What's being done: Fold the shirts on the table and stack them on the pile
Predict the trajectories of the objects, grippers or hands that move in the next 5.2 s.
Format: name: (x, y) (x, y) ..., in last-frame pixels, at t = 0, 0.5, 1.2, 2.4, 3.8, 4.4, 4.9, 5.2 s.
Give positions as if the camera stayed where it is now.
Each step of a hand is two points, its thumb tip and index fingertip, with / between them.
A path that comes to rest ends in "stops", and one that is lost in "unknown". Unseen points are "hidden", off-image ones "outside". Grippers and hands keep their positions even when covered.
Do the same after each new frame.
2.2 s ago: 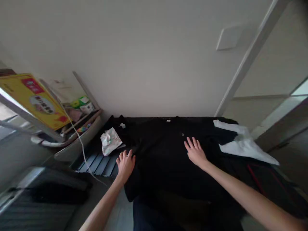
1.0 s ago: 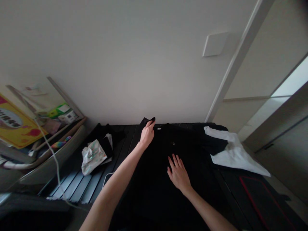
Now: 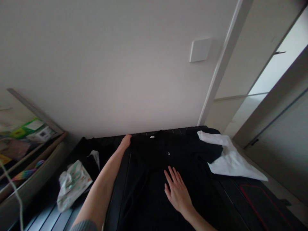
large black long-sleeved shirt: (161, 181) (160, 183) (161, 190) (166, 190) (169, 182) (171, 181) (165, 188) (165, 185)
left hand: (128, 139)/(132, 138) (135, 139)/(136, 130) (132, 219)/(133, 207) outside (155, 206)/(150, 187) (153, 211)/(151, 189) (152, 209)/(144, 188) (152, 208)/(144, 188)
right hand: (166, 185)/(164, 170) (166, 184)/(164, 170) (167, 186)/(166, 173) (154, 169)/(155, 163) (174, 149)/(177, 142) (192, 145)/(194, 143) (145, 138)/(147, 136) (142, 151)/(141, 149)

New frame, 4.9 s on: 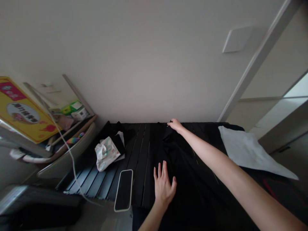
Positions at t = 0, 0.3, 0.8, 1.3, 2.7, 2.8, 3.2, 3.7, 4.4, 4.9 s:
large black long-sleeved shirt: (180, 170) (180, 168) (176, 165) (172, 162) (176, 168) (178, 172) (175, 177) (176, 178) (178, 186) (175, 181)
left hand: (173, 178)/(167, 162) (174, 177)/(166, 162) (173, 177)/(168, 163) (171, 175)/(168, 161) (173, 178)/(171, 167) (172, 182)/(172, 171) (164, 200)/(168, 187) (153, 209)/(168, 201) (153, 212)/(169, 207) (156, 221)/(173, 217)
right hand: (166, 124)/(168, 122) (162, 135)/(161, 133) (176, 140)/(176, 134) (166, 130)/(171, 126) (210, 194)/(205, 192) (213, 196)/(211, 198) outside/(183, 225) (222, 226)/(199, 218) outside outside

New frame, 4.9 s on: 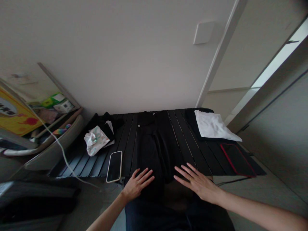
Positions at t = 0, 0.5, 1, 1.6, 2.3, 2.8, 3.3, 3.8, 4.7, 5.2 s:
large black long-sleeved shirt: (155, 153) (155, 150) (158, 151) (158, 142) (156, 144) (157, 145) (156, 145) (157, 146) (155, 147) (196, 127)
left hand: (141, 183)/(154, 178) (143, 182)/(151, 174) (149, 167)/(146, 155) (138, 128)/(132, 124) (142, 146)/(137, 139) (149, 146)/(140, 134) (135, 164)/(136, 152) (140, 137)/(143, 132) (143, 143)/(141, 137) (188, 122)/(188, 110)
right hand: (193, 183)/(175, 179) (178, 180)/(168, 175) (178, 160)/(176, 150) (167, 121)/(169, 115) (162, 137)/(165, 130) (162, 137)/(165, 130) (162, 138)/(165, 130) (164, 137)/(170, 129) (170, 136)/(168, 130) (208, 109)/(203, 103)

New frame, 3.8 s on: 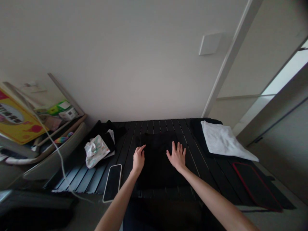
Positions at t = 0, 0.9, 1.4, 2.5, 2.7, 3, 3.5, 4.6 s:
large black long-sleeved shirt: (160, 160) (159, 161) (209, 141) (218, 138) stops
white patterned baby shirt: (96, 150) (96, 150) (96, 150) (95, 149) (96, 147) (124, 151) (178, 164) (172, 164)
left hand: (143, 151)/(145, 145) (145, 157)/(143, 149) (196, 138)/(196, 124) (104, 157)/(105, 150) (100, 156)/(103, 151) (129, 156)/(132, 153) (165, 160)/(165, 153) (169, 167)/(167, 149)
right hand: (169, 151)/(174, 142) (175, 151)/(172, 143) (219, 125)/(212, 117) (183, 153)/(186, 147) (183, 152)/(186, 147) (184, 152)/(186, 146) (185, 151)/(186, 145) (176, 154)/(172, 154)

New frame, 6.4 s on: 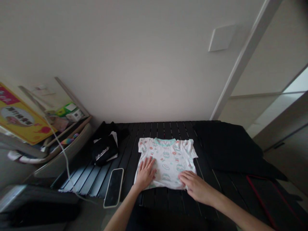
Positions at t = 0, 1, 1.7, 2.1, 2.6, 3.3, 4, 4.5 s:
white patterned baby shirt: (167, 163) (167, 173) (172, 173) (177, 172) (176, 173) (164, 174) stops
left hand: (154, 170)/(155, 160) (146, 153)/(145, 147) (152, 149)/(150, 140) (166, 157)/(164, 148) (167, 158)/(165, 149) (155, 155)/(154, 146) (159, 154)/(162, 152) (155, 213)/(163, 197)
right hand: (192, 191)/(181, 189) (166, 188)/(163, 170) outside/(148, 193) (160, 214)/(160, 188) (182, 158)/(186, 150) (156, 154)/(157, 149) (168, 203)/(165, 204) (184, 214)/(171, 206)

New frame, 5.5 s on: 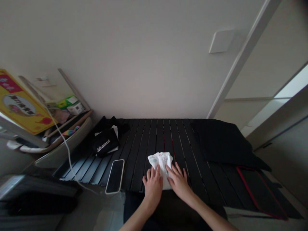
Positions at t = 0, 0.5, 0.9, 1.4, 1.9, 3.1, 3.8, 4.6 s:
white patterned baby shirt: (162, 168) (186, 158) (221, 136) (222, 139) stops
black garment with white lettering: (105, 142) (105, 142) (105, 142) (105, 142) (105, 141) (156, 152) (163, 165) (158, 166)
left hand: (159, 179)/(160, 167) (182, 167)/(187, 158) (209, 150)/(206, 133) (149, 160)/(150, 151) (107, 149)/(109, 146) (159, 164)/(161, 160) (153, 161)/(154, 150) (171, 187)/(169, 174)
right hand: (170, 178)/(166, 167) (201, 165)/(188, 155) (227, 136)/(228, 128) (208, 146)/(211, 139) (185, 157)/(189, 149) (188, 156)/(191, 151) (187, 157)/(190, 152) (171, 175)/(170, 171)

